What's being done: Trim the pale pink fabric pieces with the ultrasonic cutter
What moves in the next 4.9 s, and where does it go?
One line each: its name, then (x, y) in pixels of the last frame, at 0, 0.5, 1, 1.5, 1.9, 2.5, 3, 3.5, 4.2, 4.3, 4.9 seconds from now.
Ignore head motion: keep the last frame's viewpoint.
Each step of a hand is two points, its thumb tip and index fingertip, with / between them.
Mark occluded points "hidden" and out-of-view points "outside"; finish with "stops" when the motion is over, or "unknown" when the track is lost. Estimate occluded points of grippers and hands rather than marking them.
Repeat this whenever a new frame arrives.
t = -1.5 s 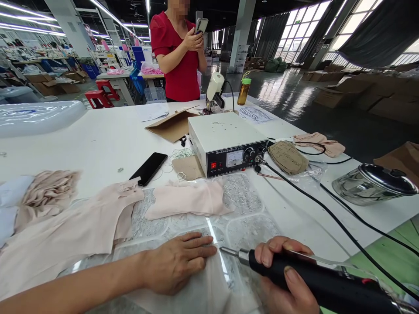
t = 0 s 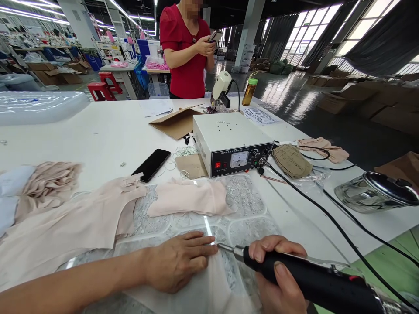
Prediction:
black handheld ultrasonic cutter: (311, 279) (340, 305) outside outside outside (329, 289) (351, 307) (343, 303) outside outside outside
pale pink fabric piece: (196, 288) (198, 290) (200, 290) (202, 285) (201, 285) (201, 284) (201, 284) (200, 285) (200, 287) (200, 288) (190, 274)
left hand: (193, 272)/(206, 274) (187, 269)/(218, 263) (189, 267)/(224, 259) (189, 264)/(224, 263) (191, 262)/(224, 263) (189, 263)/(223, 264) (190, 265)/(224, 266) (190, 266)/(224, 266) (192, 267)/(225, 268) (192, 268)/(225, 269) (183, 252)/(217, 257)
right hand: (280, 258)/(281, 253) (307, 282)/(301, 272) (317, 306)/(305, 292) outside/(304, 305) outside/(313, 299) (283, 260)/(285, 253) (299, 271)/(297, 263) (295, 273)/(292, 267) (300, 284)/(296, 277) (297, 282)/(295, 277) (319, 298)/(311, 285)

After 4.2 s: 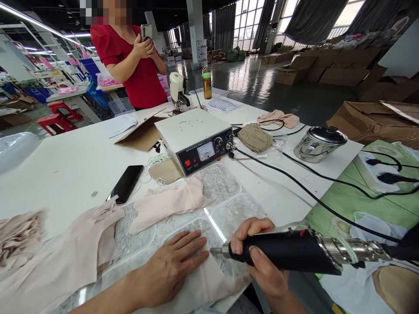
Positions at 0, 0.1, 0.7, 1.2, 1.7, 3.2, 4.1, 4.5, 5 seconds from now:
black handheld ultrasonic cutter: (288, 251) (287, 250) (301, 255) (299, 258) (294, 260) (283, 249) (301, 270) stops
pale pink fabric piece: (192, 283) (192, 283) (181, 275) (182, 277) (182, 273) (181, 270) (176, 269) stops
left hand: (183, 268)/(211, 256) (183, 268)/(211, 256) (171, 258)/(204, 249) (185, 274)/(208, 258) (185, 277)/(208, 262) (182, 280)/(208, 265) (176, 273)/(203, 261) (181, 291)/(208, 275) (192, 293)/(211, 278)
right hand: (252, 243)/(252, 238) (250, 242)/(251, 239) (272, 247)/(267, 240) (270, 254)/(264, 245) (267, 256)/(261, 247) (253, 243)/(251, 236) (270, 261)/(266, 251) (269, 263)/(264, 252) (267, 265)/(263, 255)

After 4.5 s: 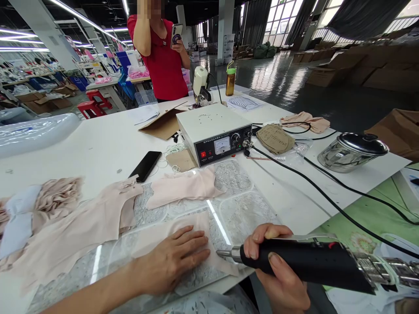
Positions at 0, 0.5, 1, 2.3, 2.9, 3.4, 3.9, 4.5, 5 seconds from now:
black handheld ultrasonic cutter: (306, 262) (306, 262) (307, 265) hidden (325, 291) (326, 293) (319, 288) (314, 283) (312, 281)
left hand: (186, 261)/(211, 254) (195, 265)/(213, 257) (197, 269)/(212, 261) (200, 270)/(215, 261) (201, 271)/(217, 263) (201, 271)/(216, 264) (202, 271)/(218, 266) stops

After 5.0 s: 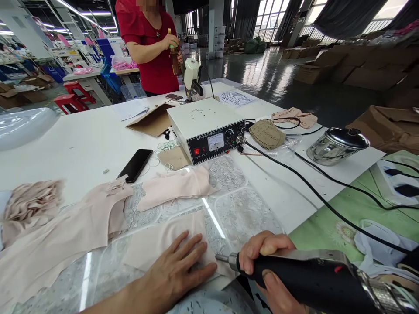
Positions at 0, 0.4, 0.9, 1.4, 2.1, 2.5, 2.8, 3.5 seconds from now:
black handheld ultrasonic cutter: (310, 278) (309, 276) (302, 265) (294, 262) (292, 262) (289, 256) (283, 251) (305, 272)
pale pink fabric piece: (176, 242) (175, 243) (175, 243) (174, 243) (174, 243) (173, 243) (173, 243) (169, 252)
left hand: (199, 271)/(216, 267) (198, 272)/(216, 268) (197, 272)/(214, 268) (198, 272)/(213, 268) (199, 273)/(213, 270) (199, 273)/(213, 270) (198, 274)/(213, 270) (161, 274)/(183, 260)
right hand: (267, 265)/(268, 261) (267, 261)/(267, 254) (264, 251)/(263, 245) (258, 246)/(257, 242) (251, 249)/(254, 249) (252, 242)/(254, 237) (246, 237)/(250, 237) (282, 260)/(278, 255)

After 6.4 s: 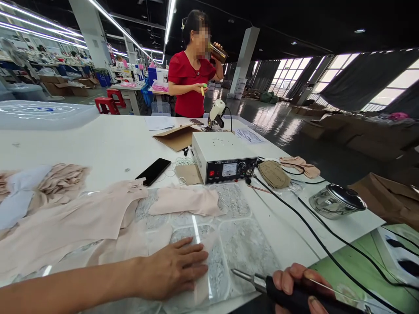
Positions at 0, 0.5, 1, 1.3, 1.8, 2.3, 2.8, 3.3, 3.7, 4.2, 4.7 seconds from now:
black handheld ultrasonic cutter: hidden (303, 274) (291, 258) (290, 257) (287, 253) (283, 249) (279, 244) (275, 243) (266, 240) (269, 243) (270, 247)
pale pink fabric piece: (157, 267) (163, 256) (164, 256) (164, 255) (164, 255) (163, 255) (163, 257) stops
left hand: (195, 283)/(208, 269) (199, 260)/(211, 252) stops

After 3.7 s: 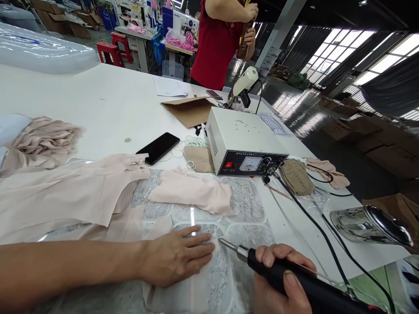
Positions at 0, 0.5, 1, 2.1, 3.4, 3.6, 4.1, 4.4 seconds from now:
black handheld ultrasonic cutter: (308, 285) (313, 292) (314, 300) outside outside outside outside outside
pale pink fabric piece: (158, 258) (157, 259) (158, 259) (155, 269) (153, 248) (154, 242) (154, 246) (156, 249)
left hand: (202, 271)/(214, 259) (202, 271)/(214, 258) (202, 271)/(214, 258) (198, 278)/(210, 272) (199, 271)/(212, 261) (195, 270)/(208, 265) (197, 277)/(210, 265) (203, 285)/(216, 270)
right hand: (288, 270)/(291, 266) (292, 272)/(294, 270) (294, 282)/(296, 281) (298, 281)/(302, 274) outside/(330, 307) outside outside outside

